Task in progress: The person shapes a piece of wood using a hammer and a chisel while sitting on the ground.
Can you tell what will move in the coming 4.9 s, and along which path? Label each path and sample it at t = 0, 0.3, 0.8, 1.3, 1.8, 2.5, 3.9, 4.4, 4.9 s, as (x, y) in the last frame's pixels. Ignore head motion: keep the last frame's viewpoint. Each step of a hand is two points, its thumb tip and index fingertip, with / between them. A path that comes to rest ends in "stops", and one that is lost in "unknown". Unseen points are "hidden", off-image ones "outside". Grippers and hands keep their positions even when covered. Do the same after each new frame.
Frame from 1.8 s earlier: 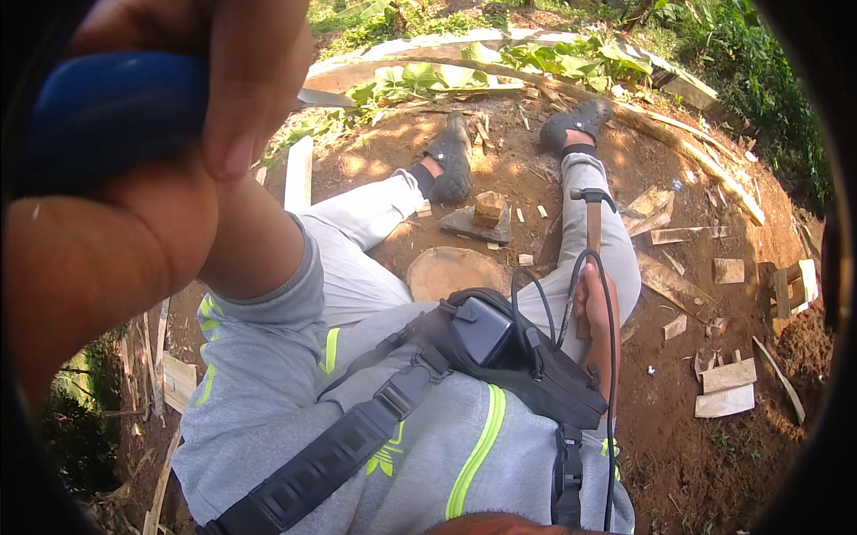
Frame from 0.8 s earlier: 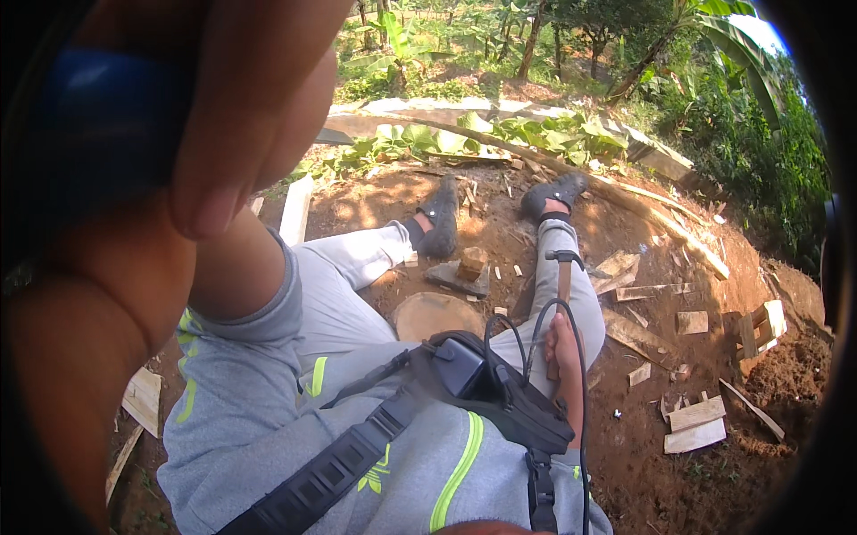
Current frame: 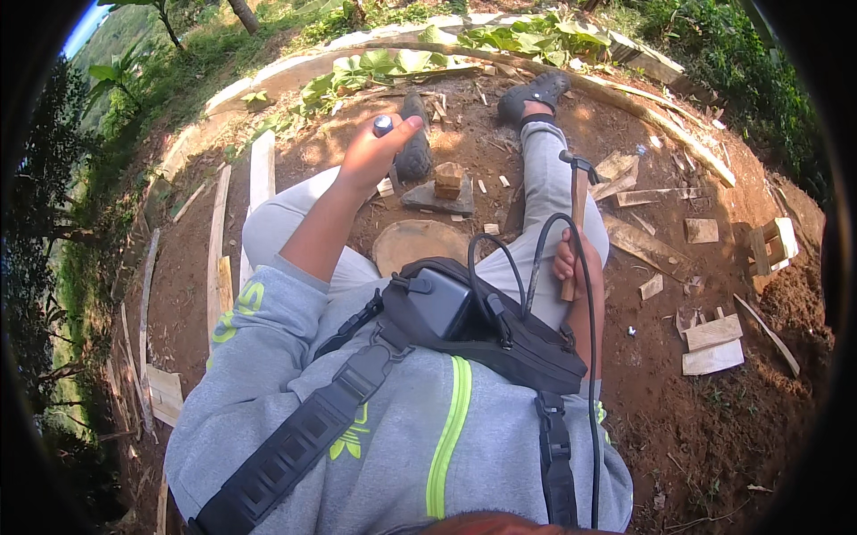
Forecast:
blue-handled chisel: (386, 139) (431, 112) (444, 122) (438, 120) (441, 116) (446, 113) (451, 111) (452, 111) (469, 119)
left hand: (416, 120)/(401, 140) (466, 94)/(446, 117) (477, 103)/(458, 128) (464, 95)/(450, 116) (469, 92)/(451, 116) (473, 89)/(453, 119) (491, 103)/(462, 122) (494, 104)/(461, 122) (499, 117)/(477, 129)

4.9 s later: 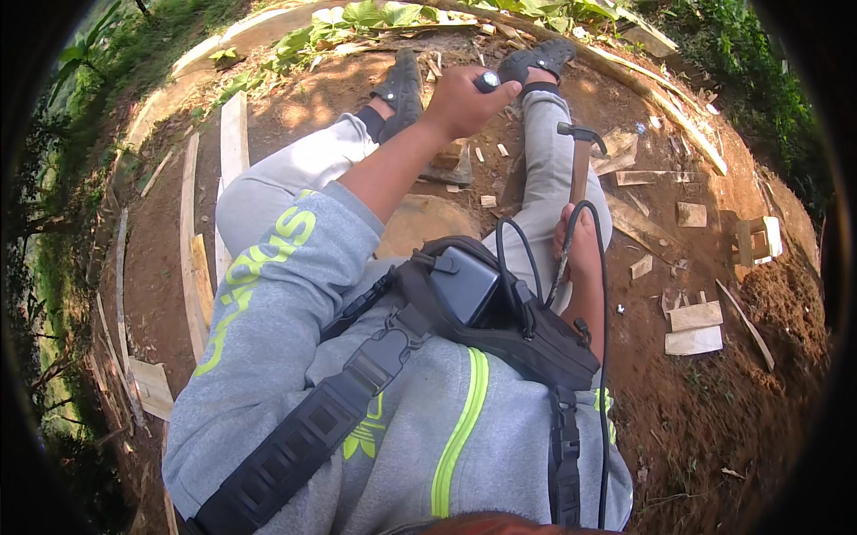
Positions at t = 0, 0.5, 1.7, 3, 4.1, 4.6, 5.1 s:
blue-handled chisel: (481, 88) (466, 72) (480, 76) (490, 80) stops
claw hammer with wooden handle: (580, 178) (581, 101) (546, 98) (605, 88) (594, 88) (569, 96) (550, 102)
left hand: (517, 90)/(488, 100) (496, 72)/(485, 88) (508, 80)/(496, 92) (515, 86)/(503, 95) stops
right hand: (571, 203)/(563, 218) (589, 165)/(587, 176) (578, 148)/(586, 158) (581, 155)/(584, 159) stops

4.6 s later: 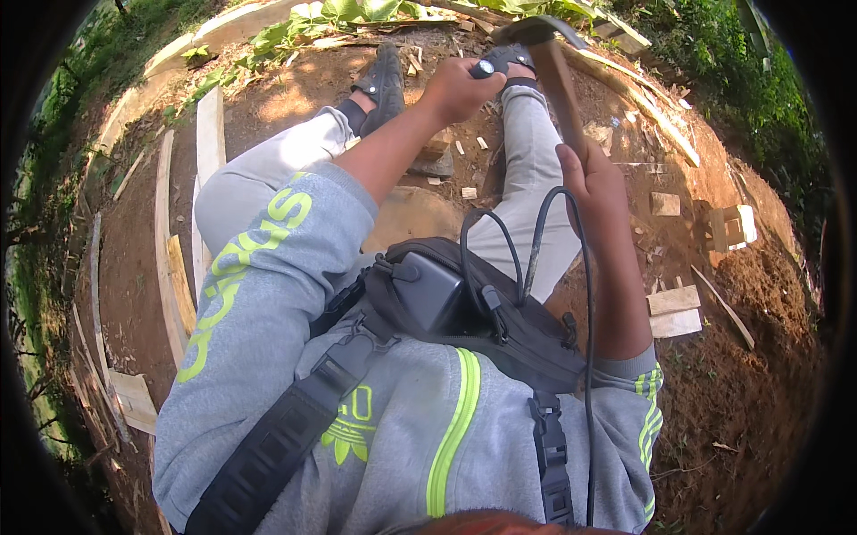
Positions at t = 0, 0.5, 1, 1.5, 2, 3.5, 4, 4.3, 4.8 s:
blue-handled chisel: (478, 74) (478, 74) (481, 78) (478, 73) (479, 74) (470, 69) (453, 61) (443, 58) (419, 66)
claw hammer with wooden handle: (560, 91) (541, 96) (546, 89) (582, 83) (569, 92) (505, 145) (484, 158) (496, 145) (477, 160)
left hand: (501, 82)/(487, 91) (505, 82)/(490, 92) (507, 83)/(491, 91) (503, 80)/(489, 91) (504, 83)/(490, 90) (492, 73)/(482, 83) (482, 60)/(472, 73) (472, 51)/(463, 63) (444, 43)/(438, 61)
right hand: (566, 144)/(571, 158) (564, 145)/(570, 155) (565, 140)/(567, 152) (567, 147)/(570, 156) (568, 146)/(570, 158) (495, 185)/(503, 196) (497, 188)/(508, 198) (500, 183)/(506, 191) (487, 197)/(499, 205)

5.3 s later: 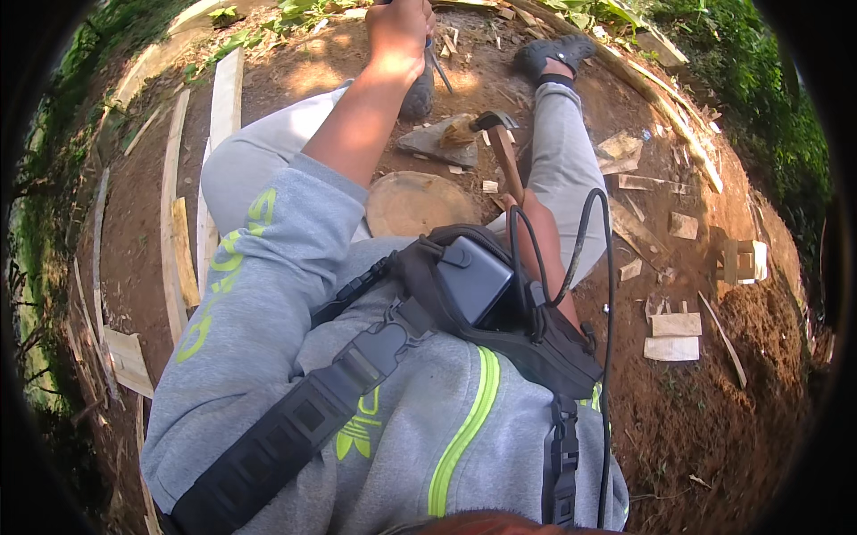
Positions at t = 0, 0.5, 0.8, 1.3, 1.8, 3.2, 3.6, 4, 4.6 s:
blue-handled chisel: (428, 48) (460, 48) (465, 53) (497, 52) (506, 56) (510, 60) (507, 59) (504, 61) (496, 61)
claw hammer with wooden handle: (506, 159) (509, 159) (508, 159) (507, 159) (629, 114) (625, 97) (631, 90) (603, 91) (570, 107)
left hand: outside/(423, 7) (486, 15)/(480, 40) (504, 30)/(483, 56) (541, 53)/(515, 71) (540, 63)/(523, 73) (537, 67)/(518, 80) (536, 68)/(516, 80) (532, 67)/(512, 80) (525, 66)/(510, 79)
right hand: (510, 199)/(520, 207) (511, 197)/(520, 207) (511, 197)/(520, 207) (510, 197)/(520, 207) (612, 165)/(604, 181) (604, 157)/(608, 173) (599, 155)/(602, 166) (596, 151)/(599, 165) (582, 159)/(588, 166)

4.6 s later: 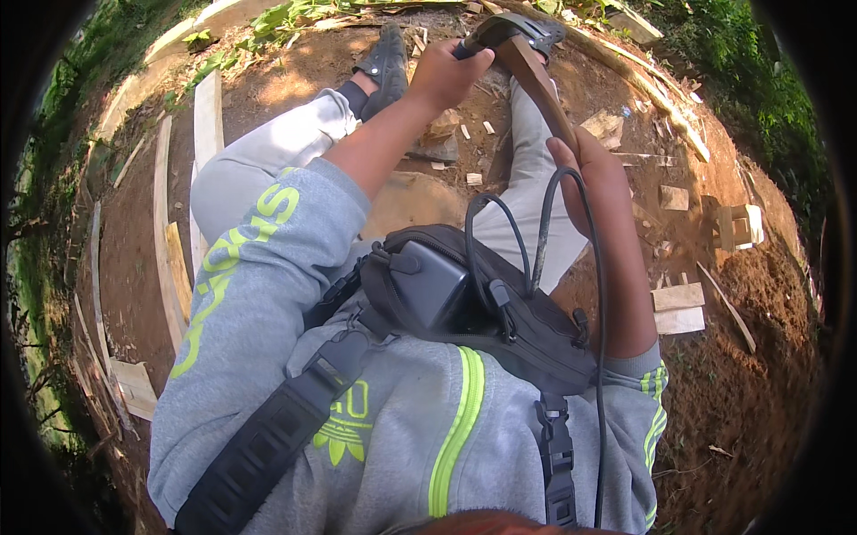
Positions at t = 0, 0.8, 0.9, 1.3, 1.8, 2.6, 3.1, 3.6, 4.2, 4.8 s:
blue-handled chisel: (462, 53) (459, 53) (458, 53) (462, 61) (447, 58) (430, 56) (433, 55) (433, 66) (437, 65) (443, 69)
claw hammer with wooden handle: (538, 88) (566, 76) (532, 85) (544, 85) (505, 119) (483, 133) (501, 125) (490, 144) (488, 137) (501, 132)
left hand: (491, 55)/(478, 70) (489, 56)/(477, 71) (489, 59)/(475, 74) (489, 62)/(475, 78) (479, 59)/(468, 74) (458, 50)/(450, 66) (465, 51)/(457, 66) (465, 57)/(453, 74) (467, 61)/(455, 78) (473, 65)/(460, 82)
right hand: (556, 138)/(564, 145) (552, 138)/(563, 149) (552, 137)/(562, 147) (551, 136)/(565, 152) (516, 156)/(520, 167) (497, 171)/(507, 179) (498, 176)/(510, 184) (495, 178)/(508, 185) (499, 171)/(507, 182) (508, 171)/(514, 180)

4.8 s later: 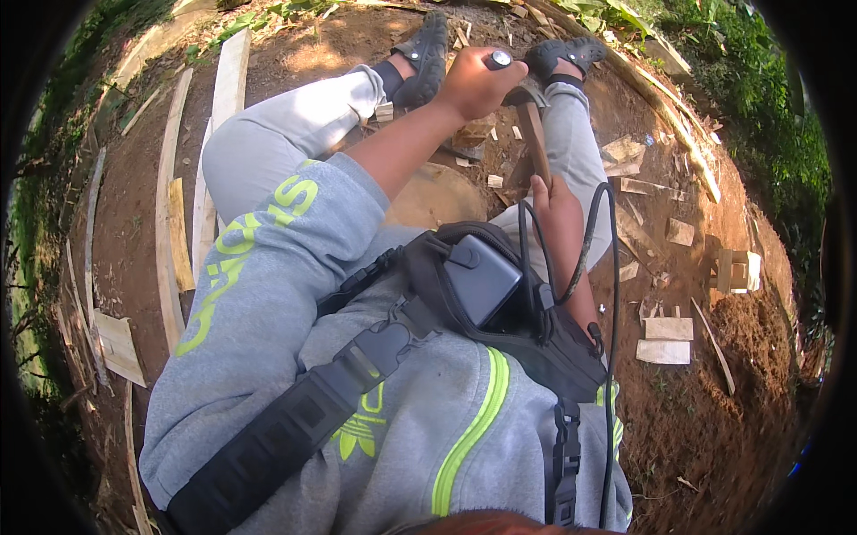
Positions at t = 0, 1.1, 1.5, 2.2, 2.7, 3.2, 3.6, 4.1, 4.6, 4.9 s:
blue-handled chisel: (493, 67) (467, 53) (447, 69) (498, 166) (442, 77) (474, 85) (473, 67) (519, 89) (518, 81) (517, 77)
claw hammer with wooden handle: (534, 139) (514, 155) (512, 156) (526, 165) (510, 162) (531, 107) (551, 112) (542, 109) (525, 107) (525, 106)
small wooden block: (475, 130) (471, 136) (471, 136) (471, 136) (471, 136) (494, 145) (495, 158) (498, 150) (493, 142) (496, 141)
left hand: (524, 69)/(506, 83) (499, 47)/(488, 64) (453, 31)/(441, 52) (519, 165)/(500, 171) (467, 45)/(448, 71) (511, 65)/(483, 93) (487, 19)/(435, 72) (565, 93)/(521, 116) (557, 76)/(516, 103) (552, 72)/(514, 98)
right hand: (535, 179)/(538, 188) (519, 194)/(529, 203) (506, 190)/(518, 199) (521, 200)/(525, 209) (516, 195)/(524, 200) (486, 151)/(515, 133) (489, 152)/(512, 142) (477, 155)/(500, 134) (470, 153)/(489, 128) (472, 155)/(488, 129)

